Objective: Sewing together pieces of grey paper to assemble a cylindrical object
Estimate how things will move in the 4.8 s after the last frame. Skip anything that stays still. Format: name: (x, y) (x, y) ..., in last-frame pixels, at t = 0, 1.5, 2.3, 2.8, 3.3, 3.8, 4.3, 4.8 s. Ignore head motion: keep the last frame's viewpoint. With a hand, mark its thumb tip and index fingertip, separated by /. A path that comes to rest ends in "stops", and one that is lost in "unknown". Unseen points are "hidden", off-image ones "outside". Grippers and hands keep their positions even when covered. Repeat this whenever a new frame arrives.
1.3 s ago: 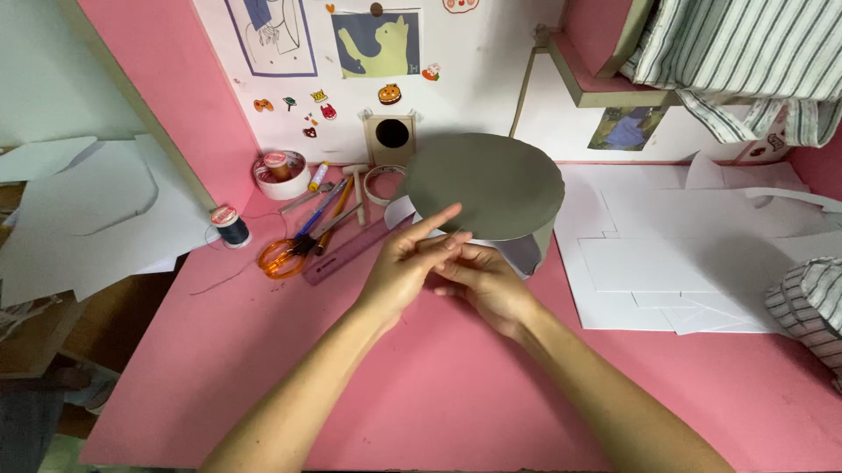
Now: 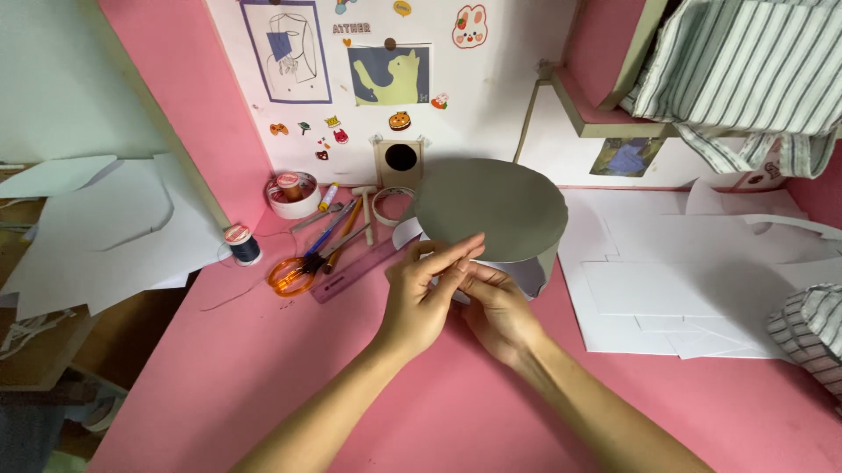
sewing needle with thread: hidden (443, 261) (429, 272) (444, 249) (459, 265) (468, 257) (453, 273) (441, 280)
left hand: (465, 264)/(477, 236) (441, 239)/(451, 244) (433, 236)/(449, 254) (456, 263)/(464, 267) (477, 279)/(476, 241) (439, 295)/(445, 283) (444, 275)/(450, 267) (431, 251)/(405, 208)
right hand: (448, 271)/(435, 268) (451, 270)/(441, 274) (438, 285)/(435, 287) (448, 275)/(436, 265) (464, 262)/(455, 260) (475, 254)/(469, 258) (453, 282)/(455, 284) (450, 286)/(450, 282)

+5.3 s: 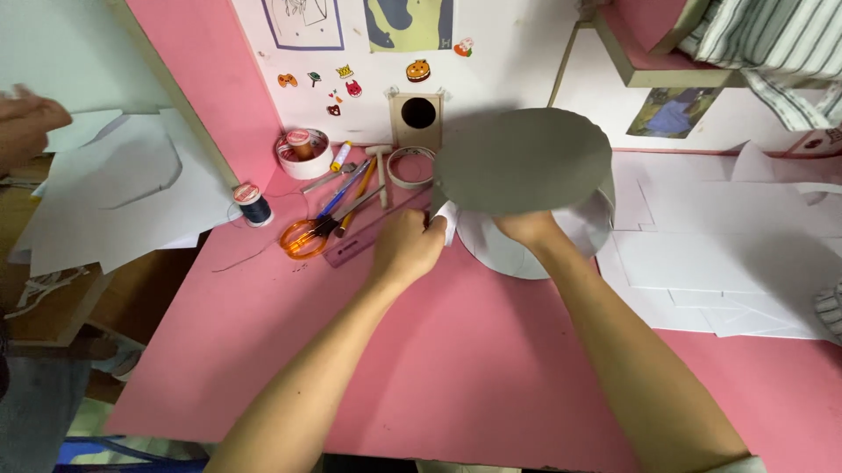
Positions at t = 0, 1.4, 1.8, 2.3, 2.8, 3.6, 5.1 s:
grey paper cylinder: (522, 184) (520, 195) (516, 197) (517, 194) (525, 192) (536, 210) (522, 213)
left hand: (447, 220)/(436, 240) (439, 223)/(427, 240) (438, 223)/(427, 241) (447, 214)/(444, 237) (459, 223)/(444, 251) (452, 216)/(449, 215) (447, 213)/(447, 220)
right hand: (473, 200)/(471, 200) (515, 248)/(519, 227) (476, 199)/(484, 176) (459, 176)/(469, 171) (452, 176)/(452, 184) (455, 197)/(460, 210) (469, 209)/(473, 211)

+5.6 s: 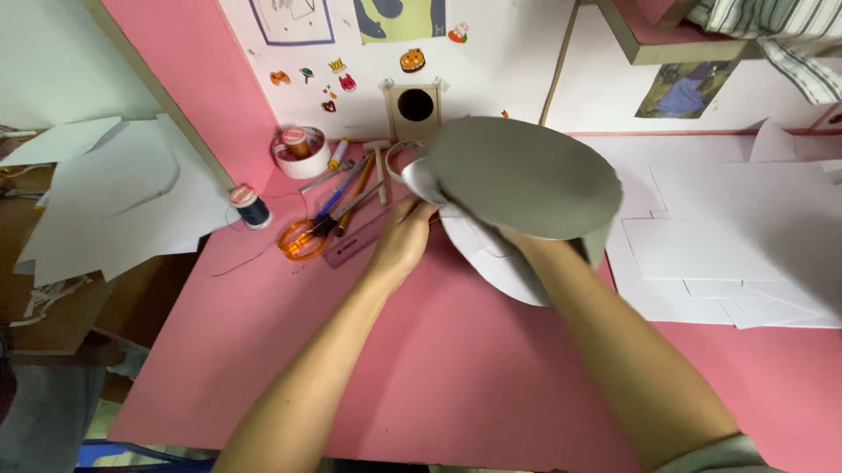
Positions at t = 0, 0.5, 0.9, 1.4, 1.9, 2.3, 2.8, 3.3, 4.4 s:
grey paper cylinder: (520, 200) (509, 195) (480, 194) (474, 196) (457, 231) (452, 248) (446, 225) (458, 214) (531, 194)
sewing needle with thread: hidden hidden hidden (412, 164) (393, 170) (374, 161) (377, 169) (326, 142) (462, 195)
left hand: (447, 196)/(451, 192) (448, 191)/(455, 190) (435, 181)/(424, 157) (419, 172)/(404, 157) (383, 169)/(383, 165) (358, 163)/(370, 166) (342, 165)/(361, 180) (306, 139)/(319, 153) (461, 203)/(459, 199)
right hand: (460, 181)/(468, 181) (584, 202)/(564, 142) (555, 213)/(536, 158) (529, 208)/(515, 169) (469, 189)/(465, 166) (424, 162)/(420, 152) (421, 173)/(437, 184) (454, 145)/(464, 152) (507, 127)/(519, 100)

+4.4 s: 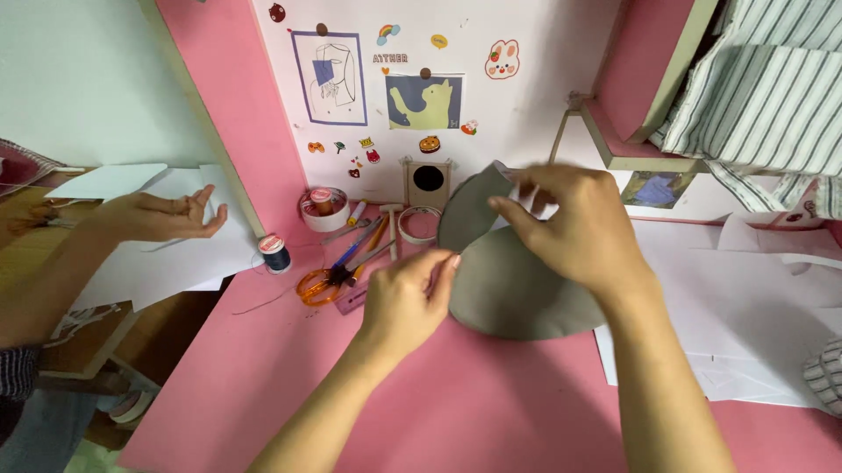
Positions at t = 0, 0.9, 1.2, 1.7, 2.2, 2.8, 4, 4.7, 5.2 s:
grey paper cylinder: (516, 260) (500, 253) (519, 252) (487, 222) (516, 260) (499, 274) (499, 274) (538, 292) (511, 250)
sewing needle with thread: (459, 256) (467, 280) (483, 286) hidden hidden hidden (488, 286) (633, 334) (647, 343)
left hand: (458, 263)/(457, 260) (463, 271)/(467, 302) (477, 285)/(478, 314) (468, 286)/(462, 285) (465, 277)/(457, 290) (397, 225)/(404, 225) (428, 256)/(440, 223) (465, 277)/(469, 263) (406, 259)/(426, 262)
right hand: (498, 207)/(508, 188) (462, 250)/(466, 239) (478, 236)/(485, 233) (483, 287)/(507, 277) (516, 335)/(518, 328) (452, 318)/(453, 330) (498, 291)/(484, 289) (647, 337)/(667, 387) (660, 356)/(676, 386)

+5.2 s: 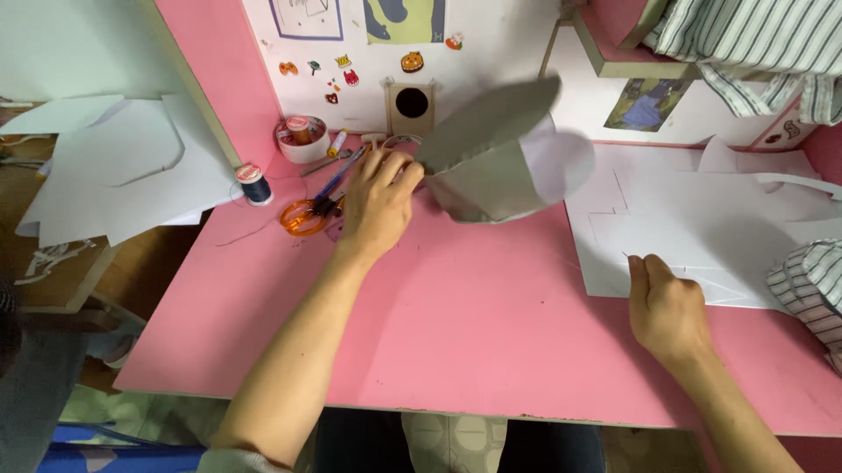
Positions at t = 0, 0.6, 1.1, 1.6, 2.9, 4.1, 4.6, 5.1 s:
grey paper cylinder: (500, 158) (477, 158) (446, 197) (431, 193) (423, 197) (426, 195) stops
left hand: (392, 178)/(412, 179) (373, 165)/(391, 161) (362, 175)/(363, 145) (392, 261)/(356, 204) (366, 253)/(353, 268) (361, 255)/(363, 226) (381, 237)/(390, 211) (382, 239)/(381, 196)
right hand: (638, 266)/(650, 292) (645, 250)/(642, 290) (472, 251)/(464, 239) (413, 251)/(414, 245) (428, 263)/(431, 254) (373, 227)/(374, 215) (370, 221)/(370, 213) (372, 224)/(373, 225)

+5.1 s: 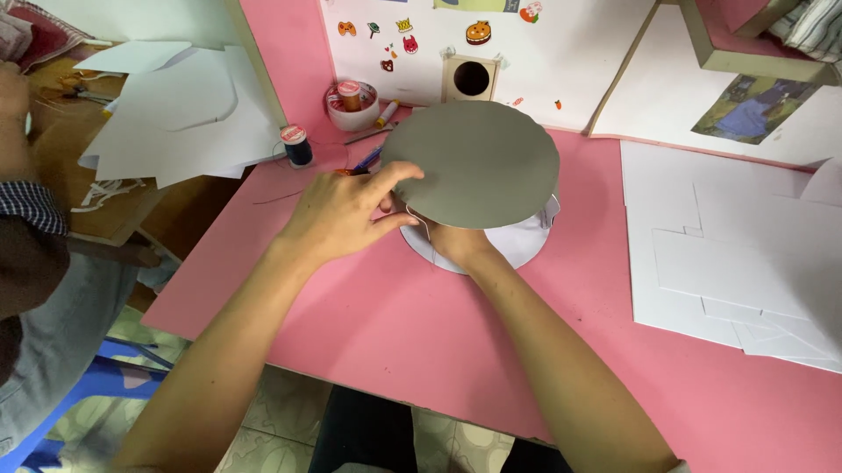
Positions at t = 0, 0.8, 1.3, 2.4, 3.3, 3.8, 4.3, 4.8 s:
grey paper cylinder: (472, 181) (471, 181) (462, 183) (562, 156) (549, 142) (498, 107) (529, 126) (540, 124)
sewing needle with thread: hidden hidden hidden (534, 185) (624, 128) (677, 95) (514, 147) (502, 143)
left hand: (412, 221)/(418, 175) (386, 241)/(390, 244) (403, 220)/(395, 230) (532, 181)/(531, 173) (528, 166)/(519, 169) (482, 144)/(480, 149) stops
right hand: (406, 203)/(408, 204) (412, 200)/(415, 210) (421, 203)/(422, 200) (549, 165)/(543, 167) (571, 170)/(562, 162) (728, 82)/(715, 84) (523, 161)/(525, 156) (522, 162)/(519, 164)

